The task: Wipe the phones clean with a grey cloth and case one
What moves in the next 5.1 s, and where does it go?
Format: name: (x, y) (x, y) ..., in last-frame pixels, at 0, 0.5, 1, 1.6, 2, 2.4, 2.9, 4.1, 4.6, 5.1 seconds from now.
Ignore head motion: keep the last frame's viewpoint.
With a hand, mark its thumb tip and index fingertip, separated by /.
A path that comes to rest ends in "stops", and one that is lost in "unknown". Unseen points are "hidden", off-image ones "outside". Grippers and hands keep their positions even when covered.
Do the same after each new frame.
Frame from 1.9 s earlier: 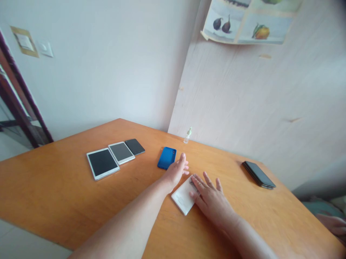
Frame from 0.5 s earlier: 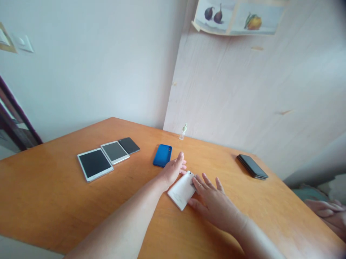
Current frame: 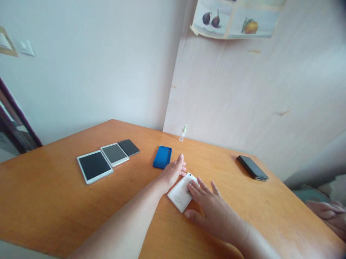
white phone: (183, 192) (183, 192) (183, 192) (183, 192) (183, 192) (183, 192) (183, 192) (188, 190) (189, 187) (196, 189)
small grey cloth: (190, 187) (178, 208) (179, 205) (187, 179) (182, 179) (182, 180) (191, 180) (197, 178) (200, 174) (202, 175)
left hand: (182, 154)/(187, 165) (182, 154)/(187, 166) (182, 154)/(187, 165) (181, 154)/(186, 163) (179, 153)/(184, 160) (179, 153)/(183, 159) (182, 154)/(185, 162) (193, 197)/(183, 182) (185, 193)/(185, 181) (187, 196)/(193, 182)
right hand: (187, 214)/(187, 185) (185, 241)/(177, 198) (184, 239)/(177, 196) (186, 196)/(186, 178) (182, 193)/(182, 175) (183, 196)/(182, 177) (189, 200)/(189, 180) (197, 179)/(196, 179) (200, 175)/(198, 177) (198, 178)/(198, 179)

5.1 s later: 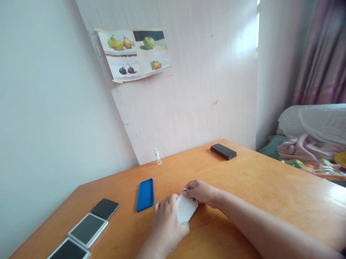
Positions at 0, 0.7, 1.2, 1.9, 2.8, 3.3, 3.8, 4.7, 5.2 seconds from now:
white phone: (184, 209) (185, 188) stops
small grey cloth: (186, 190) (195, 169) (196, 168) (193, 175) (187, 179) (188, 179) (181, 192) (182, 192) (183, 188)
left hand: (181, 222)/(181, 204) (176, 195)/(175, 196) (179, 197)/(179, 198) (179, 197)/(179, 197) (179, 197)/(179, 197) (180, 197)/(179, 198) stops
right hand: (184, 196)/(185, 195) (192, 172)/(191, 170) (195, 166)/(194, 166) (192, 174)/(192, 177) (188, 177)/(187, 182) (190, 177)/(188, 180) (184, 188)/(180, 189) (184, 186)/(184, 190) (185, 183)/(185, 187)

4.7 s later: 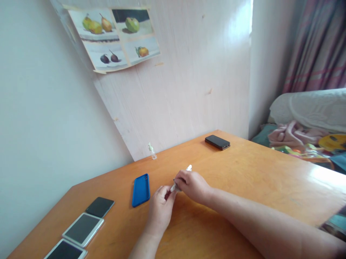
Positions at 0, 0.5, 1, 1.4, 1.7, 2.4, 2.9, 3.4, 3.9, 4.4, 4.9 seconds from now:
white phone: (178, 183) (177, 183) (178, 184) (177, 184) (179, 183) (177, 184) (177, 182) (176, 184) (176, 185) (180, 190) (180, 191)
small grey cloth: (177, 185) (178, 181) (180, 179) (179, 179) (185, 170) (183, 172) (188, 171) (189, 174) (188, 175) (187, 177) (187, 179)
left hand: (175, 192)/(176, 193) (176, 191)/(175, 193) (175, 191)/(175, 191) (175, 191)/(175, 192) (174, 191)/(174, 191) (173, 189)/(174, 188) (170, 187)/(170, 187) (170, 188)/(169, 183) (178, 198)/(169, 187) (182, 205)/(173, 196) (181, 207)/(172, 192)
right hand: (179, 179)/(178, 183) (180, 176)/(180, 180) (181, 173)/(181, 177) (181, 175)/(180, 178) (186, 167)/(186, 171) (185, 168)/(184, 171) (189, 172)/(190, 175) (191, 172)/(189, 174) (190, 173)/(187, 174) (190, 176)/(187, 175) (189, 180)/(188, 180)

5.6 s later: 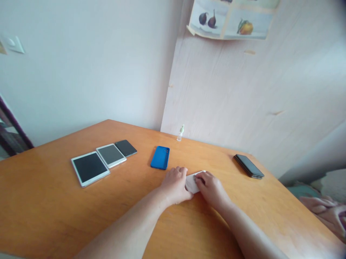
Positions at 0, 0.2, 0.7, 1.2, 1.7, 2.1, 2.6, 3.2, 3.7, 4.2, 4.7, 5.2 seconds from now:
white phone: (194, 182) (194, 183) (197, 182) (198, 182) (197, 182) (199, 182) (198, 182) (198, 181) (195, 184) (202, 178) (198, 179) (195, 181)
small grey cloth: (196, 178) (196, 175) (205, 172) (207, 175) (208, 180) (213, 180) (207, 180) (194, 186) (198, 179) (188, 184) (192, 177) (205, 172)
left hand: (189, 193)/(188, 175) (190, 194)/(188, 175) (191, 195)/(189, 177) (191, 196)/(188, 178) (192, 196)/(188, 182) (193, 196)/(189, 183) (192, 196)/(189, 183) (191, 194)/(188, 184) (190, 194)/(187, 183) (188, 190)/(189, 177) (190, 192)/(188, 171) (189, 192)/(188, 175)
right hand: (198, 179)/(195, 181) (198, 178)/(194, 177) (206, 173)/(203, 173) (208, 175)/(206, 178) (209, 181)/(209, 183) (216, 181)/(216, 183) (208, 182)/(207, 184) (199, 185)/(195, 186) (201, 181)/(196, 179) (193, 186)/(185, 185) (195, 186)/(189, 178) (197, 187)/(199, 175)

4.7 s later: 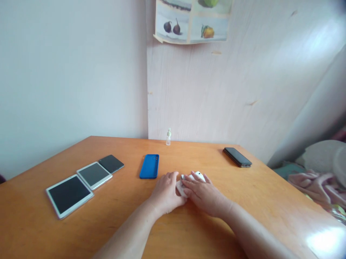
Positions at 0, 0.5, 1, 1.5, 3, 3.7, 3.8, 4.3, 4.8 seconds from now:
small grey cloth: (183, 181) (196, 174) (201, 174) (201, 176) (183, 183) (189, 173) (178, 182) (182, 180) (185, 179)
right hand: (187, 190)/(181, 182) (188, 190)/(191, 177) (192, 186)/(196, 179) (200, 196)/(198, 190) (189, 198)/(182, 189) (189, 183)/(185, 178) (180, 190)/(176, 185) (182, 192)/(179, 184) (184, 193)/(182, 190)

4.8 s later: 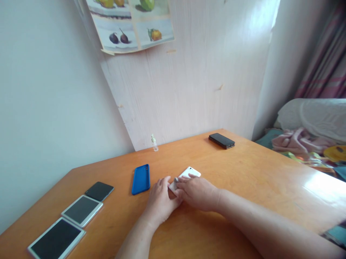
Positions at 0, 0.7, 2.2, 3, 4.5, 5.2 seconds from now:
white phone: (184, 178) (184, 182) (182, 184) (181, 185) (185, 183) (185, 183)
small grey cloth: (177, 181) (184, 182) (184, 174) (181, 173) (188, 178) (187, 180)
left hand: (176, 197)/(170, 179) (179, 198)/(172, 180) (179, 199)/(173, 181) (179, 198)/(171, 178) (181, 199)/(176, 188) (178, 201)/(177, 189)
right hand: (178, 195)/(177, 192) (188, 201)/(189, 200) (186, 187)/(185, 186) (182, 183)/(179, 176) (194, 195)/(195, 196) (195, 190)/(191, 189)

